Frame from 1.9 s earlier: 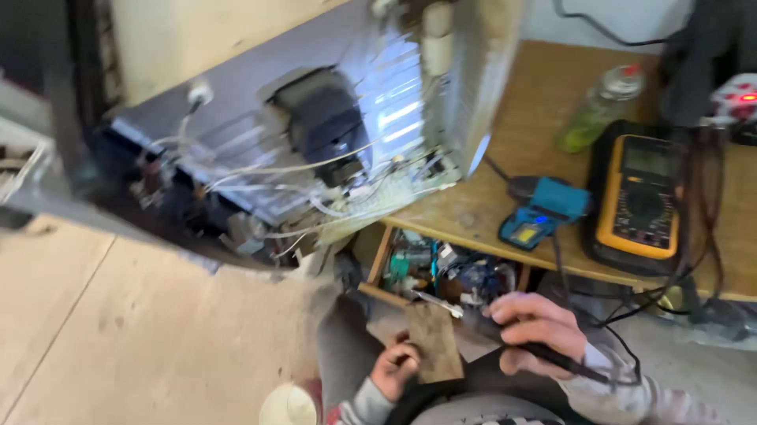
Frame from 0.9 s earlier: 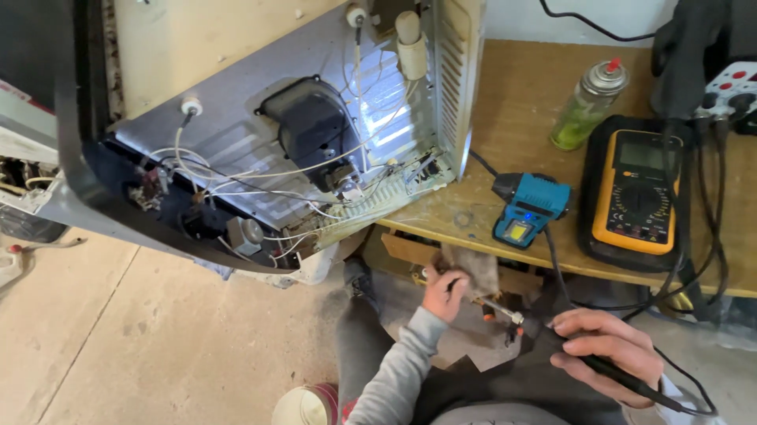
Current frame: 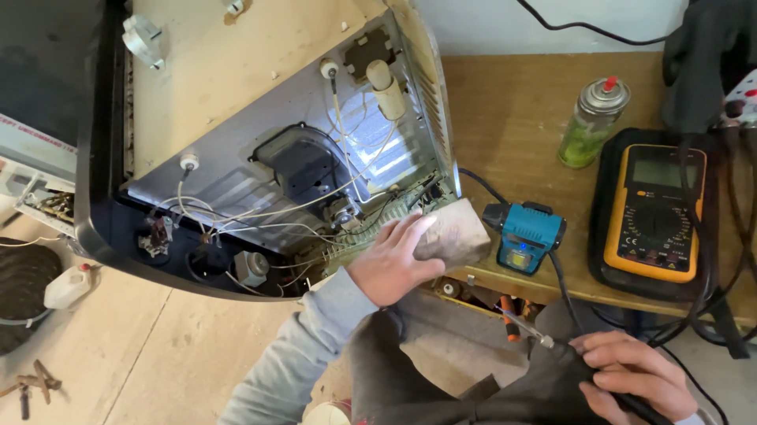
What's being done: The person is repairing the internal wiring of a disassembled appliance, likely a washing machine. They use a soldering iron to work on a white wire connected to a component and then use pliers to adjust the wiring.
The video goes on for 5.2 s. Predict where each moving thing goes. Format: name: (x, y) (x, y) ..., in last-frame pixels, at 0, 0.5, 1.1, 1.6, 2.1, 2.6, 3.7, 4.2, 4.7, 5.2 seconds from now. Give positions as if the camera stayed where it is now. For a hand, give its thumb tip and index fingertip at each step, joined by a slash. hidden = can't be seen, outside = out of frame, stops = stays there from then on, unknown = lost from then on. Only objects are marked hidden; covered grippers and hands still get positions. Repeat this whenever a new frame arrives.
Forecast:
black-handled soldering iron: (582, 367) (564, 346) (555, 336) (549, 324) (538, 330) (539, 323) (515, 325) (504, 320) (506, 326) (525, 333)
white wire with loose end: (293, 226) (293, 226) (293, 226) (293, 226) (288, 216) (332, 234) (319, 235) stops
opened appliance: (254, 139) (254, 139) (254, 139) (254, 139) (254, 139) (254, 139) (326, 138) (303, 132) (303, 132) (313, 138)
left hand: (428, 277)/(439, 267) (426, 247)/(426, 238) (422, 276)/(418, 254) (343, 286)/(336, 276) (348, 243)/(340, 229) (390, 253)/(386, 243) (284, 270)/(286, 255) (359, 295)/(365, 295) (361, 279)/(367, 276) (379, 284)/(368, 264)
right hand: (583, 382)/(606, 368) (553, 357)/(572, 346) (544, 349)/(559, 339) (545, 348)/(558, 335) (538, 348)/(546, 339) (525, 329)/(548, 320) (500, 336)/(511, 331) (494, 329)/(503, 328) (494, 335)/(506, 328) (515, 344)/(525, 337)

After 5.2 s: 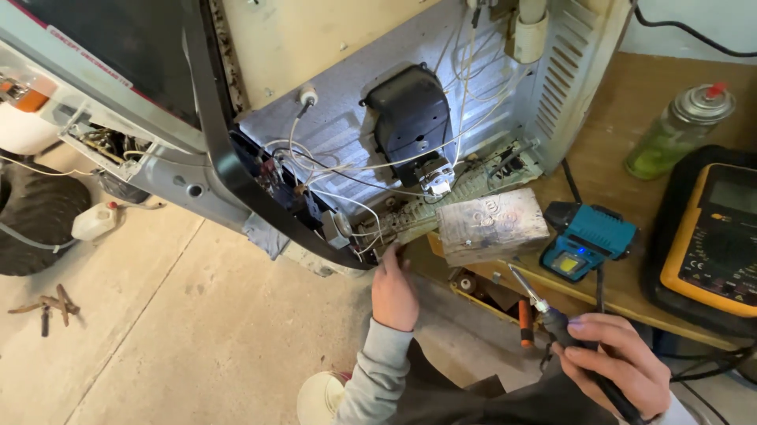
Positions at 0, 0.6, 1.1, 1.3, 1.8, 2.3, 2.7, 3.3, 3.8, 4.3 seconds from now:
black-handled soldering iron: (572, 340) (577, 326) (581, 322) (579, 344) (572, 334) (544, 321) (538, 315) (531, 311) (521, 305) (516, 299)
white wire with loose end: (352, 202) (403, 185) (403, 203) (405, 208) (407, 210) (407, 211) (408, 209) (408, 200) (404, 197) (408, 190)
opened appliance: (361, 94) (383, 92) stops
left hand: (406, 263)/(397, 241) (444, 248)/(441, 239) (462, 244)/(460, 238) (465, 247)/(463, 244) (474, 248)/(472, 243) (474, 249)/(474, 243) (475, 246)/(473, 241) (475, 237)/(472, 234) (469, 234)/(468, 230) (471, 234)/(466, 227)
right hand: (556, 350)/(573, 345) (564, 337)/(576, 327) (575, 340)/(589, 327) (572, 361)/(591, 345) (564, 348)/(580, 337) (538, 334)/(549, 322) (535, 335)/(537, 318) (529, 340)/(524, 319) (533, 346)/(513, 315) (531, 341)/(506, 308)

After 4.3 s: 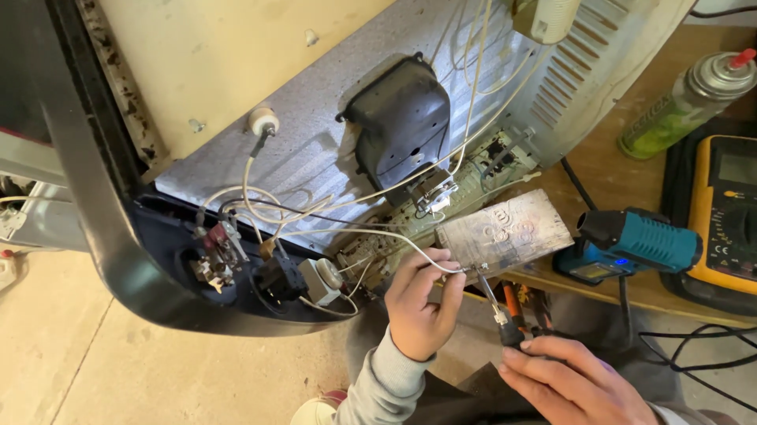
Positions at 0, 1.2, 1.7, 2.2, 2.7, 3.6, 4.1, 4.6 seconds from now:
right hand: (541, 399)/(510, 364) (527, 374)/(528, 358) (526, 373)/(527, 360) (524, 374)/(524, 358) (520, 373)/(521, 355) (522, 373)/(518, 350) (517, 366)/(515, 350) (524, 374)/(522, 359)

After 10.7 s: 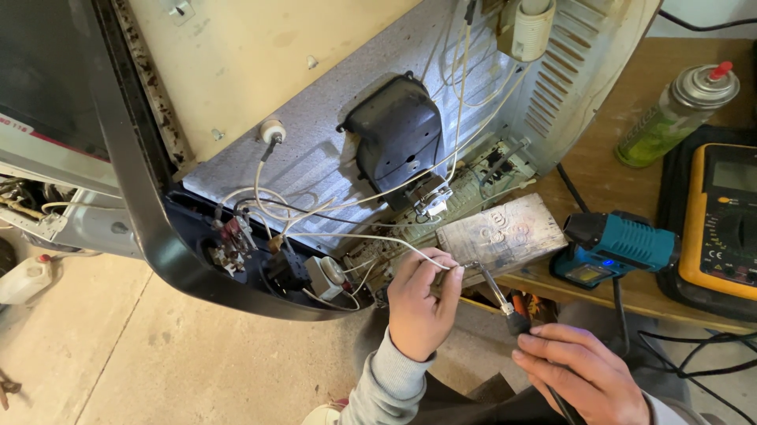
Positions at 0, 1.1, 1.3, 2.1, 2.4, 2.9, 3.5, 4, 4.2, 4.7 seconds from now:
right hand: (527, 369)/(521, 349) (529, 374)/(519, 349) (528, 371)/(519, 348) (531, 375)/(517, 350) (538, 383)/(517, 349) (533, 378)/(515, 351) (531, 366)/(525, 350) stops

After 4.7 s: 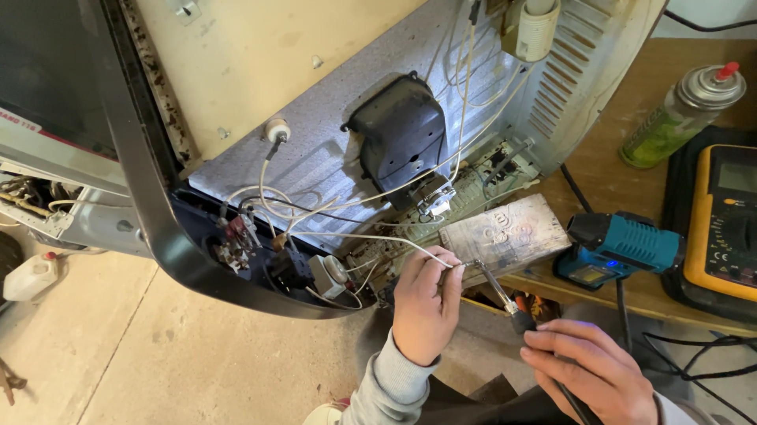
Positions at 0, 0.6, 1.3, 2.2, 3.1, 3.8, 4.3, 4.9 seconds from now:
black-handled soldering iron: (532, 335) (536, 338) (534, 336) (536, 330) (585, 312) (582, 312) (558, 323) (558, 320)
white wire with loose end: (381, 237) (377, 239) (378, 238) (371, 235) (371, 235) (367, 238) stops
right hand: (533, 366)/(527, 346) (536, 366)/(532, 349) (534, 353)/(532, 339) (532, 355)/(531, 343) (602, 338)/(650, 326) (577, 336)/(628, 323) (555, 351)/(585, 342) (553, 347)/(588, 336)

